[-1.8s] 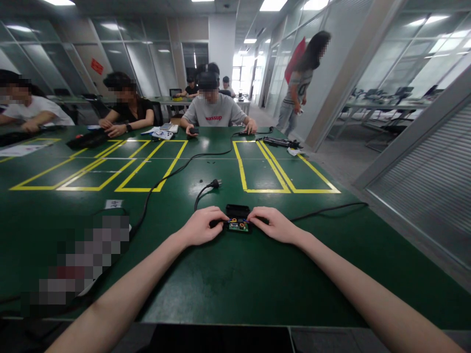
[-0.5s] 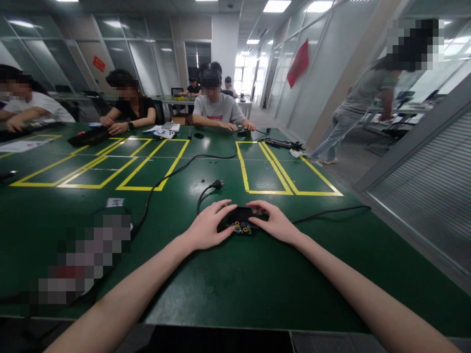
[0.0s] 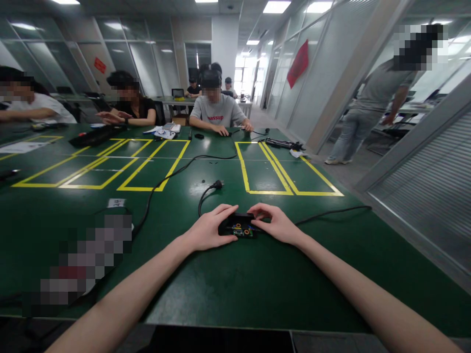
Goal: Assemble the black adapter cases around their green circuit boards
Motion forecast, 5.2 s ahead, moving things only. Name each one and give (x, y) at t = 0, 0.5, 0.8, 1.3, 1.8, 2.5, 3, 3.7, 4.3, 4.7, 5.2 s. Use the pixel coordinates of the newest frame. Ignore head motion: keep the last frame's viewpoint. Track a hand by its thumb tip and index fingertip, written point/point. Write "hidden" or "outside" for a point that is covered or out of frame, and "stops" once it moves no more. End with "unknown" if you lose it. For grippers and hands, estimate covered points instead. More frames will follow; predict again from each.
black adapter case top cover: (241, 218) (243, 218) (243, 223) (243, 228) (242, 226) (241, 226) (243, 222) stops
left hand: (234, 239)/(240, 207) (234, 238)/(240, 213) (234, 238)/(239, 222) (234, 238)/(239, 229) (240, 236)/(239, 225) (240, 235)/(240, 221) (243, 235)/(242, 214) (241, 236)/(245, 214) (242, 235)/(244, 217) (240, 231)/(242, 218) (239, 229)/(242, 209)
right hand: (251, 221)/(247, 215) (254, 222)/(253, 218) (256, 228)/(252, 222) (252, 238)/(251, 230) (244, 235)/(241, 227) (245, 234)/(242, 225) (248, 231)/(243, 222) (245, 220)/(249, 227) (243, 231)/(245, 224) (242, 232)/(242, 222) (248, 227)/(239, 216)

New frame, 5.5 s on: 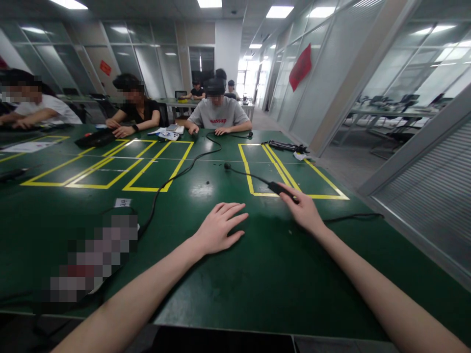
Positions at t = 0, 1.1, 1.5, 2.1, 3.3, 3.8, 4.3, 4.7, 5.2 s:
green circuit board with power cords: hidden hidden hidden hidden (323, 188) (316, 190) (309, 192) (303, 193) (246, 238)
black adapter case top cover: (280, 189) (315, 189) (320, 184) hidden hidden hidden hidden hidden hidden
black adapter case bottom shell: (280, 193) (313, 194) (316, 192) hidden (320, 194) (312, 195) (304, 196) (298, 197) (247, 248)
left hand: (242, 231)/(249, 216) (240, 236)/(243, 235) (238, 234)/(241, 234) (239, 234)/(242, 234) (239, 235)/(242, 235) (239, 236)/(242, 236) (240, 235)/(242, 235) (240, 234)/(243, 233) (247, 247)/(246, 226)
right hand: (282, 193)/(277, 185) (310, 191)/(313, 186) (317, 189)/(319, 185) unknown

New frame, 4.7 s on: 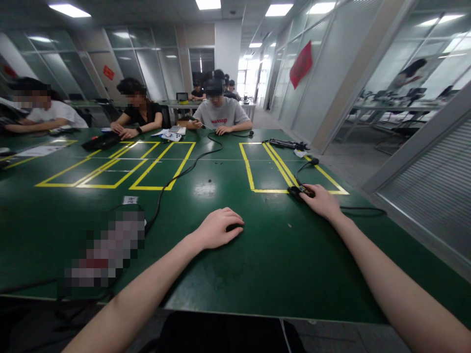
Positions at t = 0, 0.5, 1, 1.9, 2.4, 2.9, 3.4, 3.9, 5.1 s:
green circuit board with power cords: (304, 190) (248, 233) (249, 223) (241, 221) (240, 218) (241, 231) (244, 225) stops
black adapter case bottom shell: (298, 193) (247, 240) (245, 235) (245, 235) (245, 235) (245, 235) (245, 229) stops
left hand: (242, 230)/(245, 228) (248, 241)/(247, 222) (242, 234)/(242, 218) (238, 230)/(239, 219) (224, 219)/(227, 217) (224, 230)/(225, 230) (228, 226)/(232, 226) (227, 225)/(232, 227) (233, 232)/(235, 226)
right hand: (297, 193)/(300, 187) (249, 240)/(235, 229) (255, 229)/(246, 215) (250, 221)/(257, 224) (251, 217)/(257, 222) (252, 230)/(257, 233) (255, 228)/(253, 224) (252, 232)/(254, 230) (251, 218)/(242, 216)

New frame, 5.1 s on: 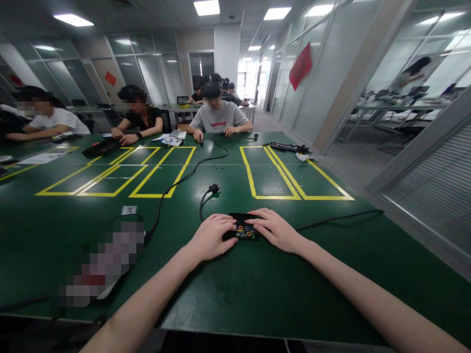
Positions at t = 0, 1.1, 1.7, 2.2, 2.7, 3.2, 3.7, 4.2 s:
black adapter case top cover: (241, 218) (244, 219) (244, 227) (243, 233) stops
left hand: (234, 241)/(236, 235) (233, 225)/(237, 216) (238, 241)/(237, 223) (237, 245)/(238, 227) (236, 243)/(237, 229) (239, 240)/(236, 232) (240, 242)/(241, 230) (242, 242)/(243, 229)
right hand: (252, 227)/(243, 224) (255, 226)/(247, 215) (253, 230)/(249, 226) (255, 240)/(250, 231) (254, 241)/(250, 233) (251, 242)/(243, 230) (247, 242)/(242, 231) (247, 242)/(244, 233)

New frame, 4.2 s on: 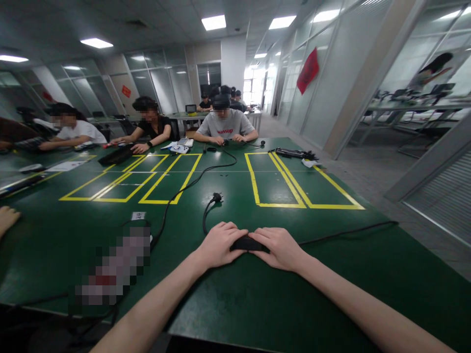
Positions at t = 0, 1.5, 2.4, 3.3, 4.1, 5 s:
left hand: (246, 250)/(247, 236) (245, 253)/(247, 227) (246, 249)/(244, 242) (244, 251)/(245, 221) (241, 249)/(245, 245) (240, 249)/(244, 245)
right hand: (250, 250)/(248, 241) (248, 250)/(240, 234) (249, 241)/(250, 244) (255, 242)/(248, 231) unknown

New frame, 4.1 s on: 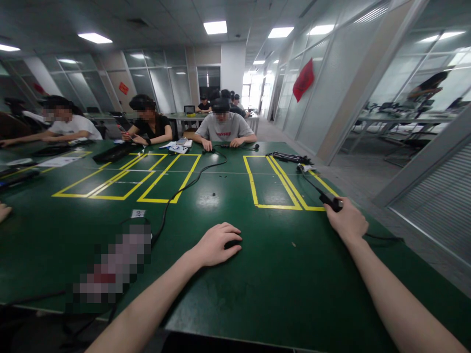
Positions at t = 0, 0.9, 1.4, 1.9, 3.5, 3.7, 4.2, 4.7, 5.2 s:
green circuit board with power cords: hidden hidden hidden (327, 205) (301, 207) (258, 226) (239, 249) (241, 244) (242, 240)
black adapter case top cover: hidden hidden (335, 204) hidden hidden hidden hidden (240, 228) (240, 228)
black adapter case bottom shell: hidden hidden (330, 208) (327, 209) (298, 212) (257, 234) (244, 265) (244, 265) (244, 259)
left hand: (240, 248)/(244, 244) (240, 248)/(243, 244) (240, 248)/(243, 245) (240, 248)/(243, 244) (240, 247)/(244, 244) (244, 249)/(246, 235) (246, 273)/(244, 239) (242, 258)/(240, 238) (242, 265)/(243, 236)

